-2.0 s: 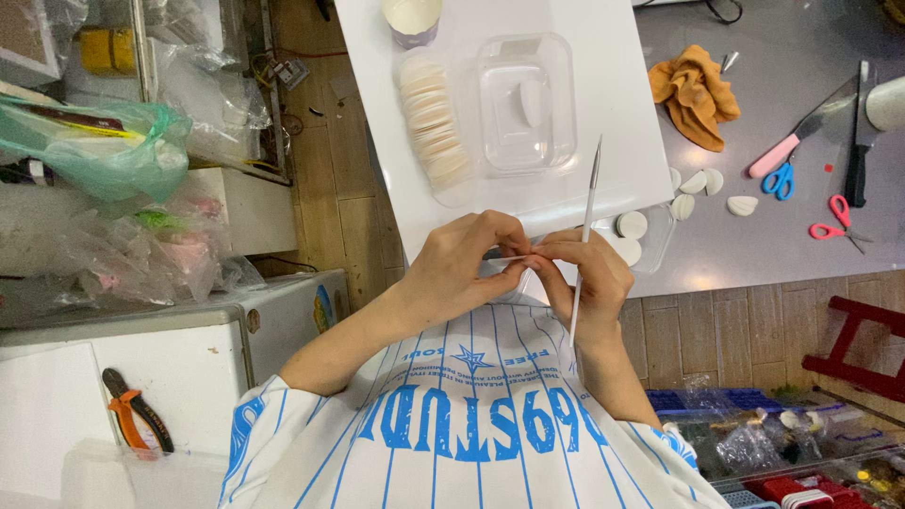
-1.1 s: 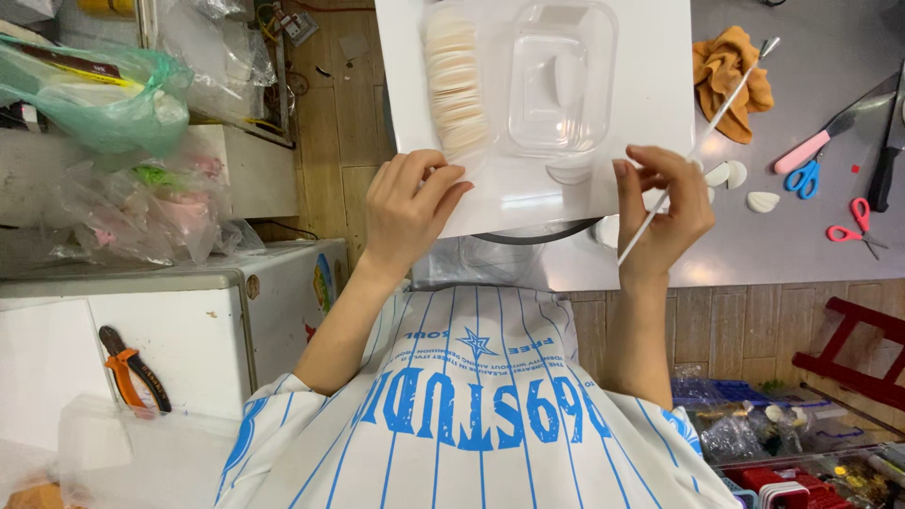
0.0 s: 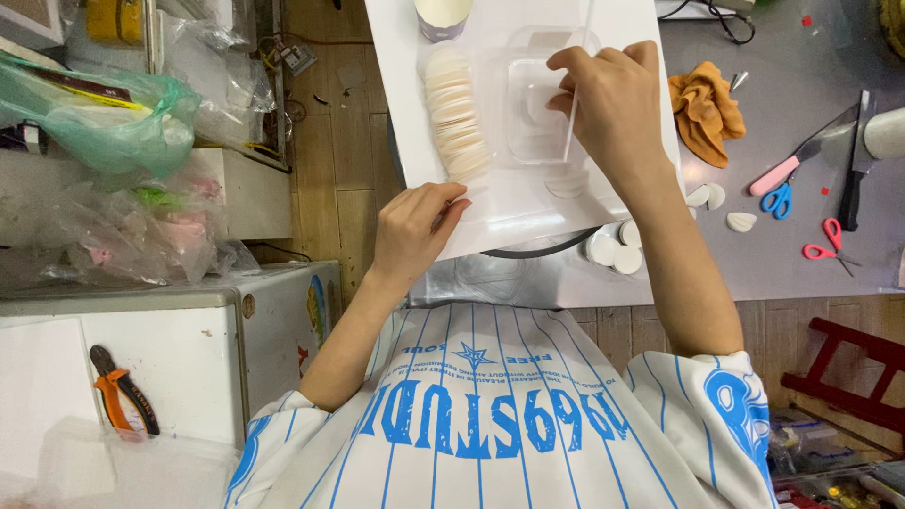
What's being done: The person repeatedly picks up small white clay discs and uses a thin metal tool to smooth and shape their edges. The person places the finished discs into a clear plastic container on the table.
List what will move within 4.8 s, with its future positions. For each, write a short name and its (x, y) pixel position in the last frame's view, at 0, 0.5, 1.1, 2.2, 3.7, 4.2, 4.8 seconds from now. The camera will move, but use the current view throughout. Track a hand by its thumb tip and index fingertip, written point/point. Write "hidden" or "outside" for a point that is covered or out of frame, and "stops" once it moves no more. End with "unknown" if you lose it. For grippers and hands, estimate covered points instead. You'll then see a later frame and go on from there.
thin white-handled brush tool: (577, 82) (613, 137) (669, 254) (677, 297) (610, 256) (640, 249) (616, 239)
white half-round disc piece: (543, 99) (565, 164) (605, 241) (641, 293) (561, 252) (557, 255) (539, 244)
thin white disc: (474, 184) (486, 182) hidden (540, 282) hidden (523, 221) (620, 205)
left hand: (464, 203)/(458, 194) (473, 180)/(458, 170) (518, 296)/(510, 289) (528, 304)/(547, 259) (543, 241)/(546, 233) (528, 239)/(514, 226) (520, 233)/(524, 200)
right hand: (552, 99)/(561, 74) (557, 167)/(562, 148) (612, 242)/(625, 247) (634, 287)/(637, 282) (561, 251)/(565, 240) (589, 248)/(596, 240) (560, 253)/(575, 222)

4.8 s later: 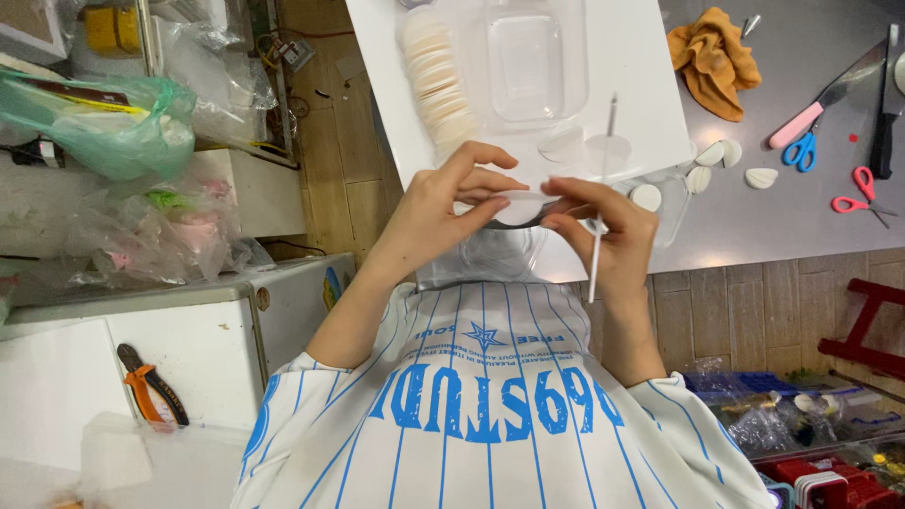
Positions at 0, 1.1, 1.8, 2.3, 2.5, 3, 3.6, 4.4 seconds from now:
thin white-handled brush tool: (602, 198) (647, 202) (637, 200) (622, 204) (581, 211) (580, 216) (598, 209) (590, 198)
white half-round disc piece: (520, 206) (581, 196) (570, 198) (553, 207) (508, 218) (518, 220) (538, 222) (486, 216)
left hand: (502, 198)/(503, 163) (446, 170)/(437, 150) (440, 163)/(436, 158) (471, 189)/(468, 182) (489, 199)/(500, 185) (507, 207)/(510, 184) (513, 260)/(509, 257) (471, 250)/(454, 188)
right hand: (546, 217)/(559, 183) (600, 189)/(605, 188) (590, 195)/(596, 191) (571, 201)/(577, 194) (529, 224)/(537, 208) (540, 222)/(536, 213) (547, 236)/(558, 217) (498, 256)/(514, 231)

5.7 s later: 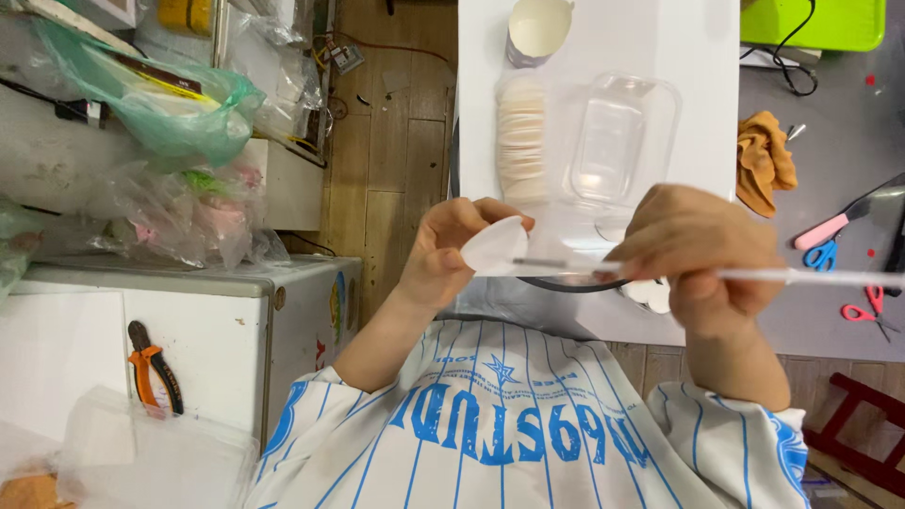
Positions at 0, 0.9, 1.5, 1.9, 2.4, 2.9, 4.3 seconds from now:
thin white-handled brush tool: (714, 273) (702, 382) (687, 198) (748, 200) (697, 260) (748, 338) (736, 342)
folded white disc piece: (612, 226) (612, 226) (612, 226) (676, 215) (649, 270) (673, 306) (626, 308)
white half-round disc piece: (495, 246) (543, 277) (568, 314) (660, 329) (636, 319) (597, 307) (627, 331)
left hand: (461, 258)/(483, 239) (510, 292)/(526, 266) (545, 326)/(562, 296) (652, 346)/(661, 319) (607, 340)/(623, 304) (573, 312)/(597, 286) (601, 307)/(618, 300)
right hand: (694, 284)/(640, 270) (627, 349)/(639, 313) (635, 220)/(658, 195) (693, 220)/(708, 217) (648, 275)/(667, 270) (671, 304)/(686, 303) (627, 311)/(641, 313)

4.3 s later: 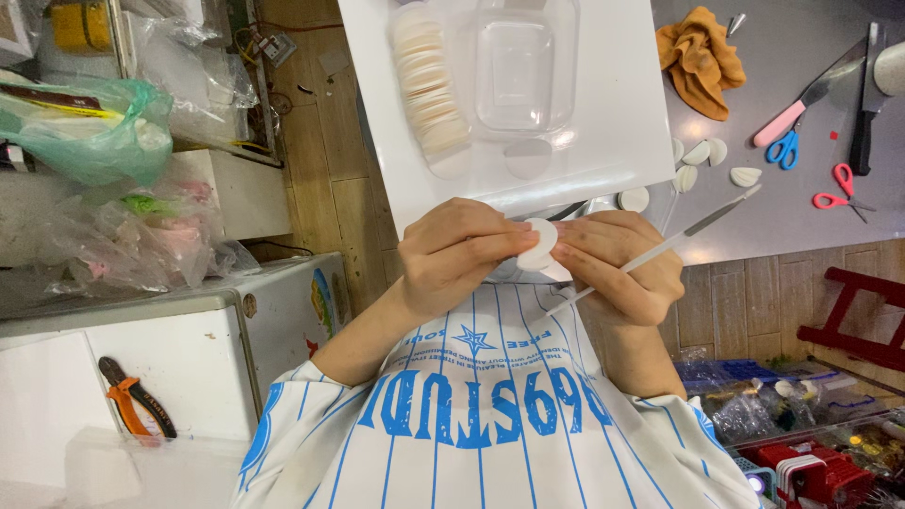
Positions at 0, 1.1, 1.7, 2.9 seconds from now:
thin white-handled brush tool: (653, 252) outside (530, 59) (541, 227)
thin translucent white disc: (527, 157) (437, 194) (393, 187) (498, 268)
left hand: (522, 245)/(530, 233) (420, 199)/(416, 180) (378, 182)/(380, 168) (489, 255)/(498, 241)
right hand: (547, 244)/(556, 242) outside (523, 74)/(498, 50) (512, 263)/(507, 238)

